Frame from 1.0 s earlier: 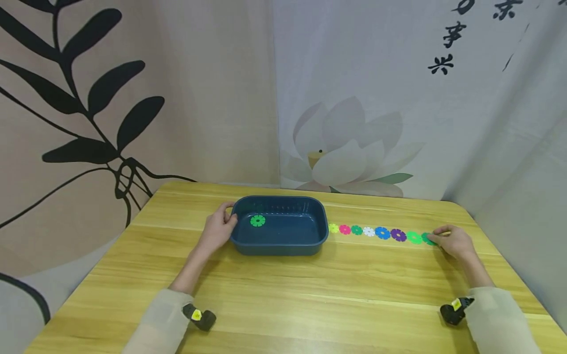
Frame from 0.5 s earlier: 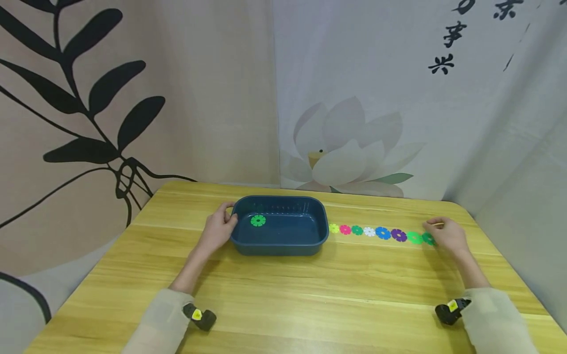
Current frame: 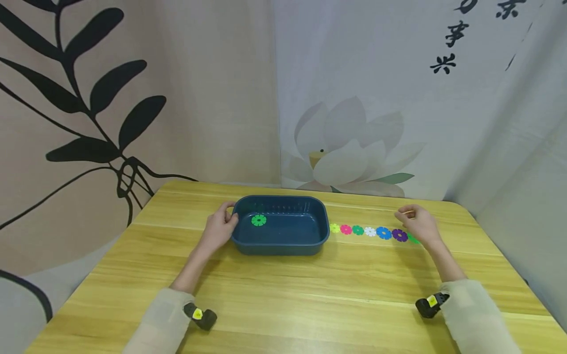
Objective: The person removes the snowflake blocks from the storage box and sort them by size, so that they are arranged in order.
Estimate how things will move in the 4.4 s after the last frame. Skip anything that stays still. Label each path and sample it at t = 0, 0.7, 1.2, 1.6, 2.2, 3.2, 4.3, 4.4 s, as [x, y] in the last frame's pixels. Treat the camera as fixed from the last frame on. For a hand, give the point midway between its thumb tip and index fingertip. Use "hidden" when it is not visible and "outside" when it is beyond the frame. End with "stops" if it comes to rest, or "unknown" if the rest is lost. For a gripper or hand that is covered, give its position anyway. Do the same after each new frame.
light green snowflake block: [259, 220] [259, 220] [259, 220] [259, 220] [259, 220] [263, 226] [294, 204] [299, 202]
right hand: [392, 212] [341, 203] [297, 208] [271, 217] [257, 220] [260, 225] [290, 202] [295, 201]

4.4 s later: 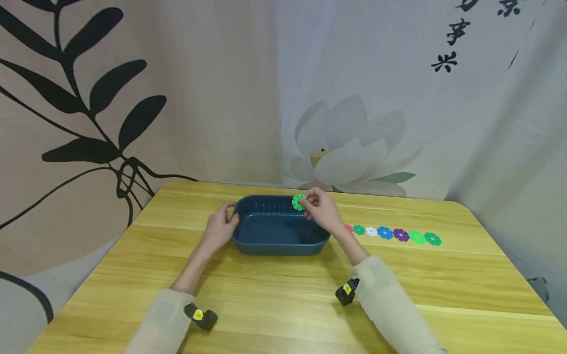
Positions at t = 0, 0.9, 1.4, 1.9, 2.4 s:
light green snowflake block: [299, 202] [340, 206] [377, 213] [415, 221] [444, 228]
right hand: [296, 200] [336, 204] [374, 210] [412, 216] [441, 224]

